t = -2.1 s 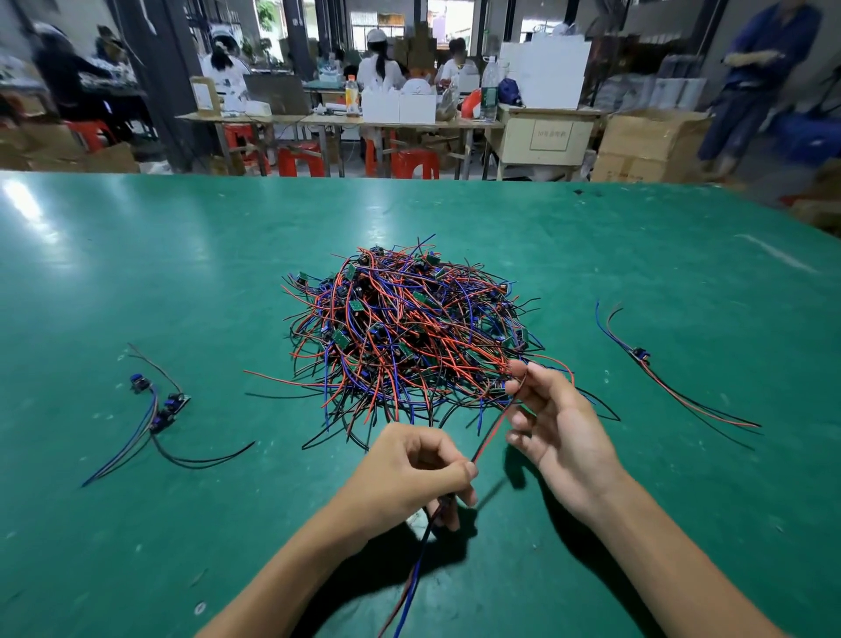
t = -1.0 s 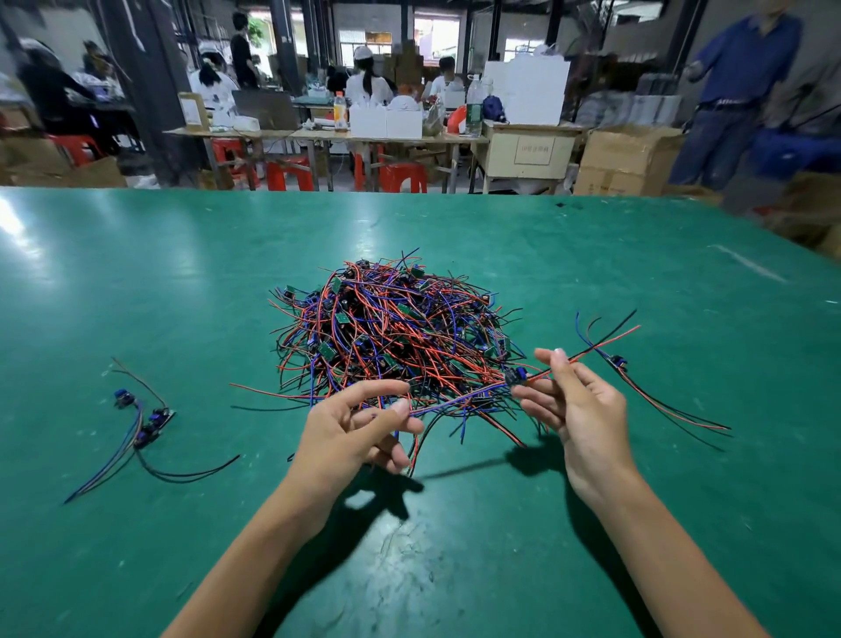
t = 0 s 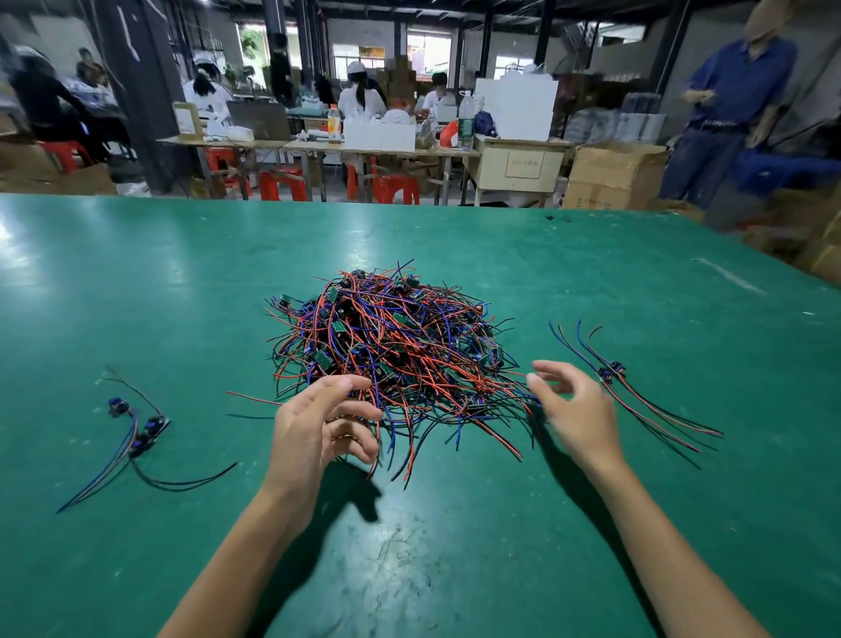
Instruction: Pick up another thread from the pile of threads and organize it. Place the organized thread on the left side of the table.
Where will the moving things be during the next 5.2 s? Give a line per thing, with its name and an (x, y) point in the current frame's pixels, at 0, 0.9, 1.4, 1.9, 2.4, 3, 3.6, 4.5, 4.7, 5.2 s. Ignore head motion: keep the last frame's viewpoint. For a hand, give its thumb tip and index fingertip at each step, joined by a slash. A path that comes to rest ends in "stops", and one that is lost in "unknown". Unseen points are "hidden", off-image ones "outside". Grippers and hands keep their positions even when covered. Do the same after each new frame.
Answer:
wired circuit module with colored leads: (536, 410) (493, 433) (428, 399) (232, 334) (171, 399) (97, 478) stops
wired circuit module with colored leads: hidden hidden hidden hidden (474, 404) (475, 405) (446, 416) (441, 439) (457, 441) (300, 367)
left hand: (350, 383)/(370, 388) (461, 463)/(463, 433) (428, 417)/(448, 441) (240, 346)/(259, 337) (206, 385)/(179, 322) (330, 387)/(336, 354) (421, 423)/(439, 438) (434, 449)/(434, 416) (453, 462)/(441, 422) (304, 360)/(303, 360)
right hand: (531, 375)/(532, 368) (508, 395)/(497, 359) (510, 378)/(496, 347) (518, 374)/(485, 357) (521, 389)/(514, 384) (510, 397)/(510, 405) (503, 393)/(491, 397) (460, 432)/(444, 430) (479, 440)/(468, 442) (444, 458)/(448, 440)

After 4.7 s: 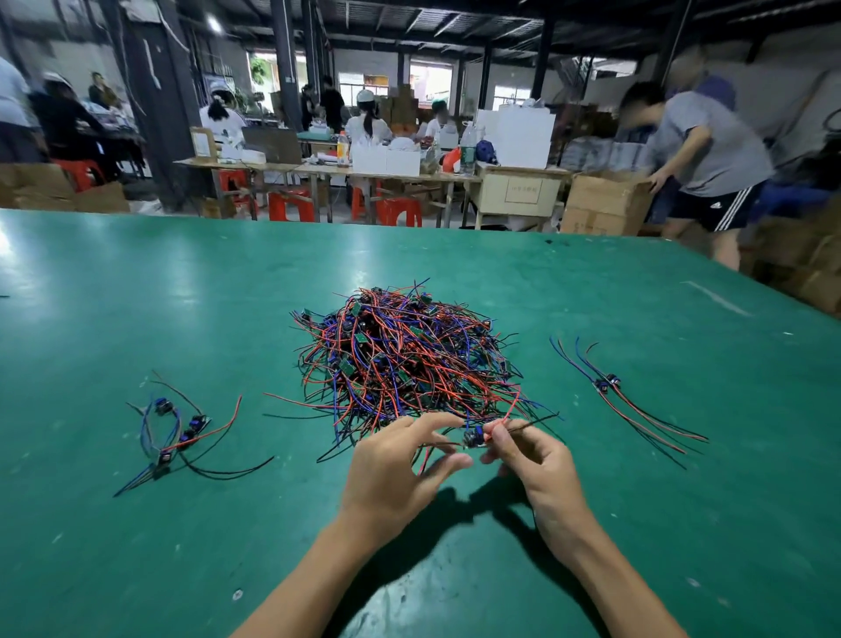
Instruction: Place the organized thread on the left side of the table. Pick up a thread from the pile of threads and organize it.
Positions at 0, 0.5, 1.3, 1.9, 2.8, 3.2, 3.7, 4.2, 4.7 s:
wired circuit module with colored leads: (474, 434) (341, 368) (216, 417) stops
wired circuit module with colored leads: hidden hidden hidden hidden hidden (494, 413) (494, 434) (470, 415) (461, 423)
left hand: (470, 452)/(460, 418) (343, 363)/(341, 363) (366, 419)/(369, 395) (319, 413)/(332, 394) (307, 406)/(313, 392) (406, 427)/(413, 411) (430, 448)/(450, 424) (409, 401)/(421, 401) (443, 437)/(446, 424)
right hand: (492, 434)/(482, 437) (462, 450)/(464, 435) (466, 457)/(458, 456) (462, 453)/(455, 458) (539, 409)/(531, 398) (537, 387)/(531, 371) (434, 449)/(422, 442) (473, 423)/(468, 408) (470, 418)/(458, 398)

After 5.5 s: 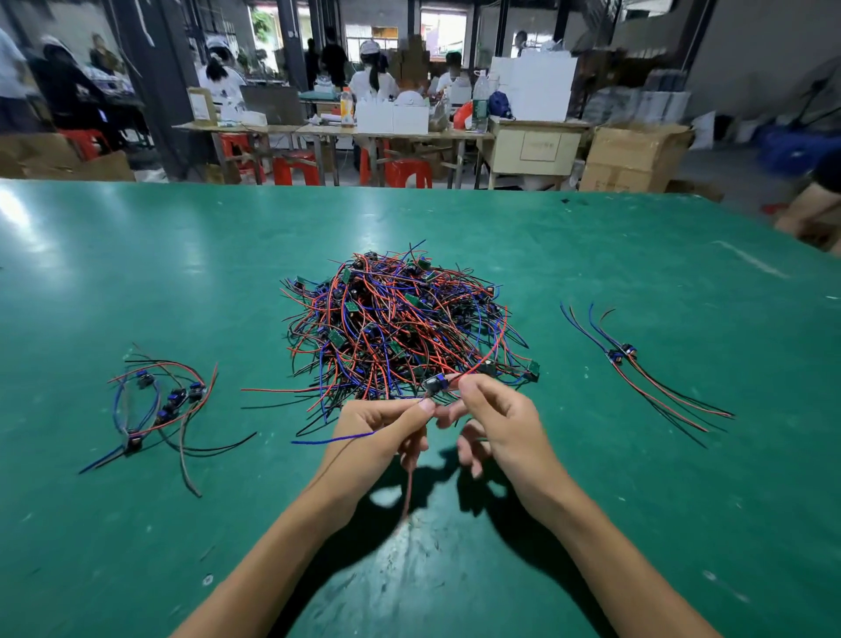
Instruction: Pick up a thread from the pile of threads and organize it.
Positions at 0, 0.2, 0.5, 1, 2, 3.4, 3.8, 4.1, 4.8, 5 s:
wired circuit module with colored leads: (436, 384) (433, 381) (453, 386) (498, 369) (450, 401) (432, 438) (425, 442) (423, 445) (407, 479) (404, 480)
left hand: (429, 401)/(446, 412) (420, 394)/(441, 406) (439, 422)/(450, 411) (423, 412)/(422, 385) (450, 436)/(460, 451) (440, 424)/(450, 419) (440, 417)/(445, 424) (437, 413)/(444, 423) (438, 419)/(447, 426) (439, 420)/(447, 429)
right hand: (459, 380)/(441, 391) (458, 381)/(446, 386) (471, 372)/(469, 385) (522, 356)/(519, 366) (466, 379)/(465, 389) (443, 397)/(438, 402) (445, 402)/(453, 414) (447, 406)/(454, 398) (449, 393)/(441, 389) (447, 395)/(439, 388)

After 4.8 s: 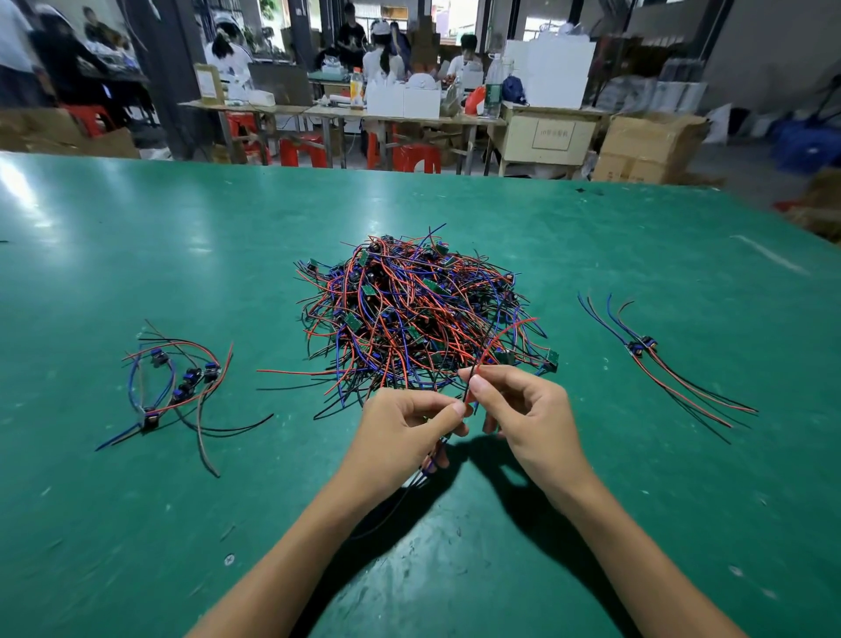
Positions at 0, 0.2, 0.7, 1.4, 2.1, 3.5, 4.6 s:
wired circuit module with colored leads: (428, 466) (426, 467) (472, 412) (469, 403) (455, 434) (449, 488) (454, 437)
left hand: (460, 406)/(469, 414) (462, 407)/(469, 416) (469, 435)/(471, 387) (466, 422)/(466, 394) (475, 412)/(479, 414) (487, 449)/(474, 466) (468, 414)/(467, 431)
right hand: (472, 380)/(464, 376) (470, 382)/(463, 375) (488, 369)/(476, 374) (495, 364)/(483, 366) (473, 383)/(460, 383) (536, 355)/(529, 357) (465, 383)/(445, 395)

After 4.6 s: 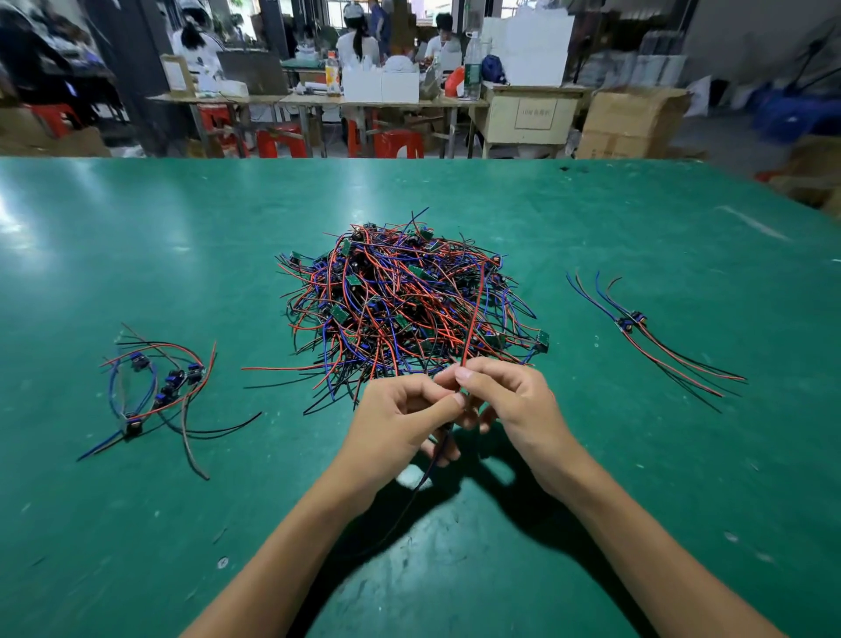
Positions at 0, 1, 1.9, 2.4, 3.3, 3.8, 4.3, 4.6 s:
wired circuit module with colored leads: (447, 424) (417, 363) (475, 363) (475, 404) (464, 421) (466, 426) stops
left hand: (459, 400)/(459, 416) (408, 339)/(410, 353) (447, 371)/(441, 368) (466, 395)/(480, 378) (458, 401)/(462, 403) (467, 402)/(475, 405) (457, 397)/(471, 401) (460, 403)/(468, 411)
right hand: (455, 368)/(435, 381) (426, 391)/(436, 366) (484, 337)/(477, 356) (470, 362)/(472, 382) (457, 370)/(471, 387) (456, 369)/(462, 378) (451, 371)/(438, 378) (462, 374)/(442, 387)

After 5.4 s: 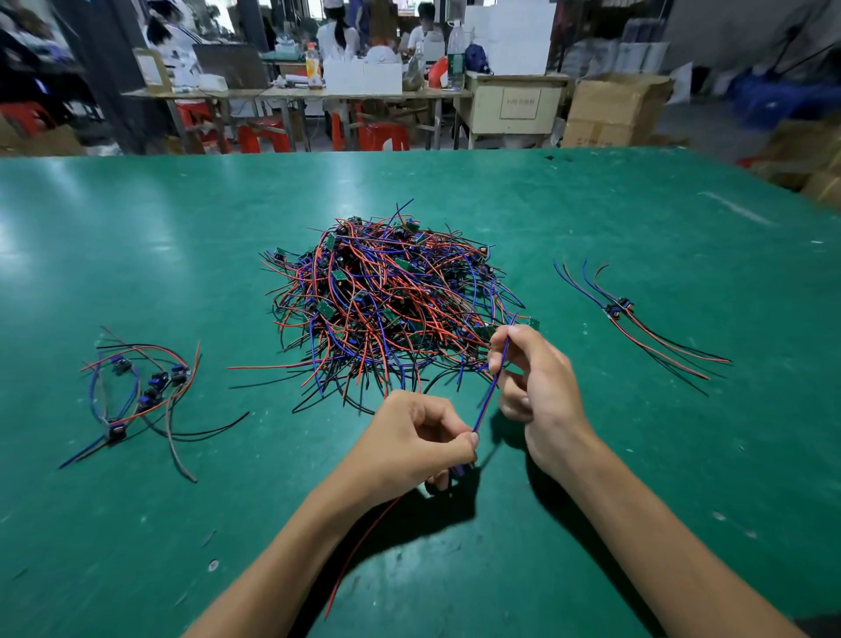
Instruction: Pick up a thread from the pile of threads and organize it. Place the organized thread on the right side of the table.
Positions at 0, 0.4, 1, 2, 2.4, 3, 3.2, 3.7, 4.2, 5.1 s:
wired circuit module with colored leads: (460, 467) (450, 444) (445, 418) (491, 364) (479, 351) (581, 307) (617, 304) (625, 303) stops
wired circuit module with colored leads: (531, 329) (531, 329) (531, 329) (531, 329) (531, 329) (531, 329) (531, 329) (527, 331) (535, 285) (384, 320)
left hand: (480, 443)/(472, 456) (465, 419)/(458, 432) (453, 395)/(457, 411) (449, 386)/(464, 396) (450, 399)/(452, 386) (421, 353)/(438, 372) (405, 349)/(427, 362) (413, 361)/(430, 371) (424, 366)/(441, 379) (385, 335)/(389, 331)
right hand: (508, 330)/(495, 344) (522, 320)/(507, 335) (448, 359)/(428, 378) (508, 319)/(490, 320) (508, 320)/(506, 304) (571, 267)/(557, 253) (612, 263)/(600, 258) (513, 315)/(526, 323) (534, 272)/(535, 279) (451, 325)/(435, 314)

